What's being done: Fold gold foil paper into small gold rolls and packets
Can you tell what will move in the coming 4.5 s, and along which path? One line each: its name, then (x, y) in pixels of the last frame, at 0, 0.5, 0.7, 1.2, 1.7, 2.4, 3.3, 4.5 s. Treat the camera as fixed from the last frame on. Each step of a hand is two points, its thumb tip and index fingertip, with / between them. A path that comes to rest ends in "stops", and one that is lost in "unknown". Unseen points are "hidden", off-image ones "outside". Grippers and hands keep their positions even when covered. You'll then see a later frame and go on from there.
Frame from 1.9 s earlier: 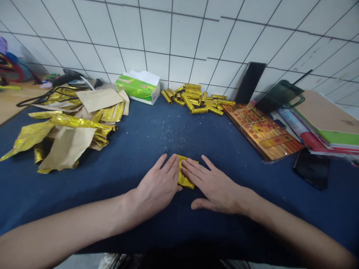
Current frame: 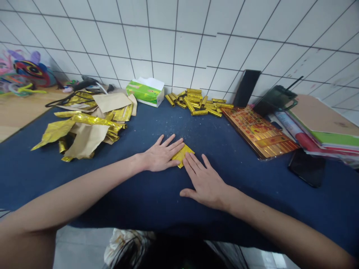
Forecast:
left hand: (180, 162)/(185, 144) (181, 165)/(185, 144) (182, 172)/(185, 144) (181, 168)/(186, 144) (177, 163)/(187, 149) (177, 157)/(171, 151) (176, 150)/(174, 153) (177, 152)/(181, 149)
right hand: (179, 193)/(182, 161) (187, 185)/(181, 155) (187, 181)/(182, 154) (193, 172)/(186, 161) (193, 171)/(186, 167) (187, 166)/(191, 169) (184, 168)/(190, 168) (184, 168)/(183, 160)

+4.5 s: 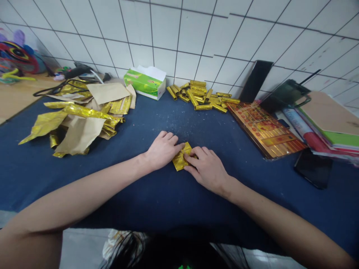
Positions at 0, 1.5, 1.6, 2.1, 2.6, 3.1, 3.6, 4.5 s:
left hand: (178, 149)/(183, 146) (183, 185)/(189, 154) unknown
right hand: (186, 167)/(185, 158) (190, 162)/(184, 147) (188, 166)/(184, 148) (193, 182)/(190, 151) (186, 174)/(184, 146) (183, 187)/(185, 152) (184, 180)/(178, 147) (187, 162)/(181, 142)

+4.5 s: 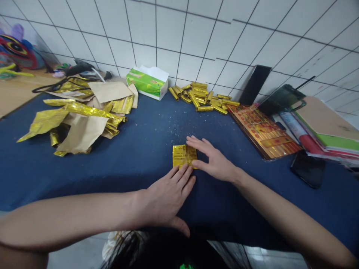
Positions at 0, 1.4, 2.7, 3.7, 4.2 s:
left hand: (192, 240)/(196, 178) (186, 183)/(196, 169) (177, 161)/(180, 163) (178, 160)/(176, 159) (177, 159)/(176, 157)
right hand: (190, 162)/(184, 142) (196, 161)/(191, 158) (193, 161)/(191, 163) stops

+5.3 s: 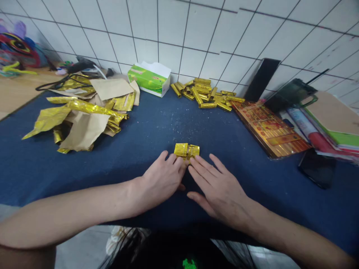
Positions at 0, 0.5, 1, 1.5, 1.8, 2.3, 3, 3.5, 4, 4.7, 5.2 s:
left hand: (183, 185)/(184, 165) (180, 187)/(176, 170) (179, 186)/(175, 171) (179, 165)/(177, 167) (179, 166)/(179, 168) (180, 155)/(183, 158) (182, 158)/(186, 160) (182, 159)/(185, 160) (182, 157)/(185, 157) (182, 150)/(186, 153) (182, 159)/(184, 160)
right hand: (189, 190)/(187, 168) (193, 185)/(192, 172) (193, 185)/(191, 173) (194, 171)/(189, 163) (198, 166)/(190, 163) (197, 160)/(190, 157) (196, 162)/(189, 160) (196, 162)/(190, 160) (197, 159)/(188, 155) (196, 154)/(191, 153) (193, 163)/(186, 161)

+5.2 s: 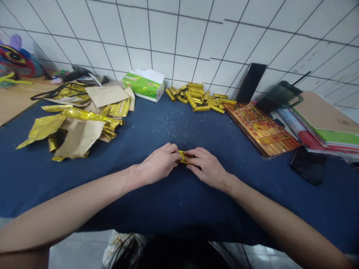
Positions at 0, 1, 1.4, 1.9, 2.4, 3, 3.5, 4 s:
small folded gold foil paper: (182, 157) (182, 157) (183, 157) (183, 159) (183, 161) (186, 161) (187, 162) (182, 175)
left hand: (177, 161)/(180, 163) (176, 155)/(179, 157) (176, 154)/(179, 153) (177, 159)/(177, 160) (177, 158)/(177, 158) (178, 160)/(182, 160) (182, 162)/(183, 164) (183, 171)/(186, 175)
right hand: (189, 165)/(182, 163) (193, 155)/(189, 156) (193, 154)/(189, 156) (192, 155)/(188, 158) (192, 157)/(188, 159) (195, 161)/(191, 161) (196, 164)/(195, 165) (193, 174)/(191, 177)

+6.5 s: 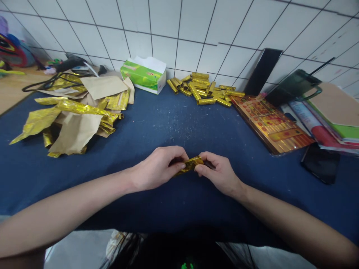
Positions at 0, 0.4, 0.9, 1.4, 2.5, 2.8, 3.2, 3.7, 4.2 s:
small folded gold foil paper: (190, 165) (189, 167) (191, 167) (189, 166) (190, 178) (192, 179) (192, 175) (189, 158) (188, 158)
left hand: (182, 165)/(186, 167) (184, 165)/(186, 168) (188, 168)/(188, 167) (185, 164)/(187, 166) (183, 176)/(184, 180) (187, 178)/(186, 181) (192, 178)/(189, 179) (181, 155)/(181, 159) (182, 162)/(181, 162)
right hand: (195, 167)/(196, 168) (196, 165)/(201, 177) (201, 163)/(202, 173) (200, 161)/(195, 165) (196, 166)/(196, 174) (195, 165)/(194, 168) (196, 163)/(195, 165) (197, 160)/(191, 159) (196, 163)/(191, 159)

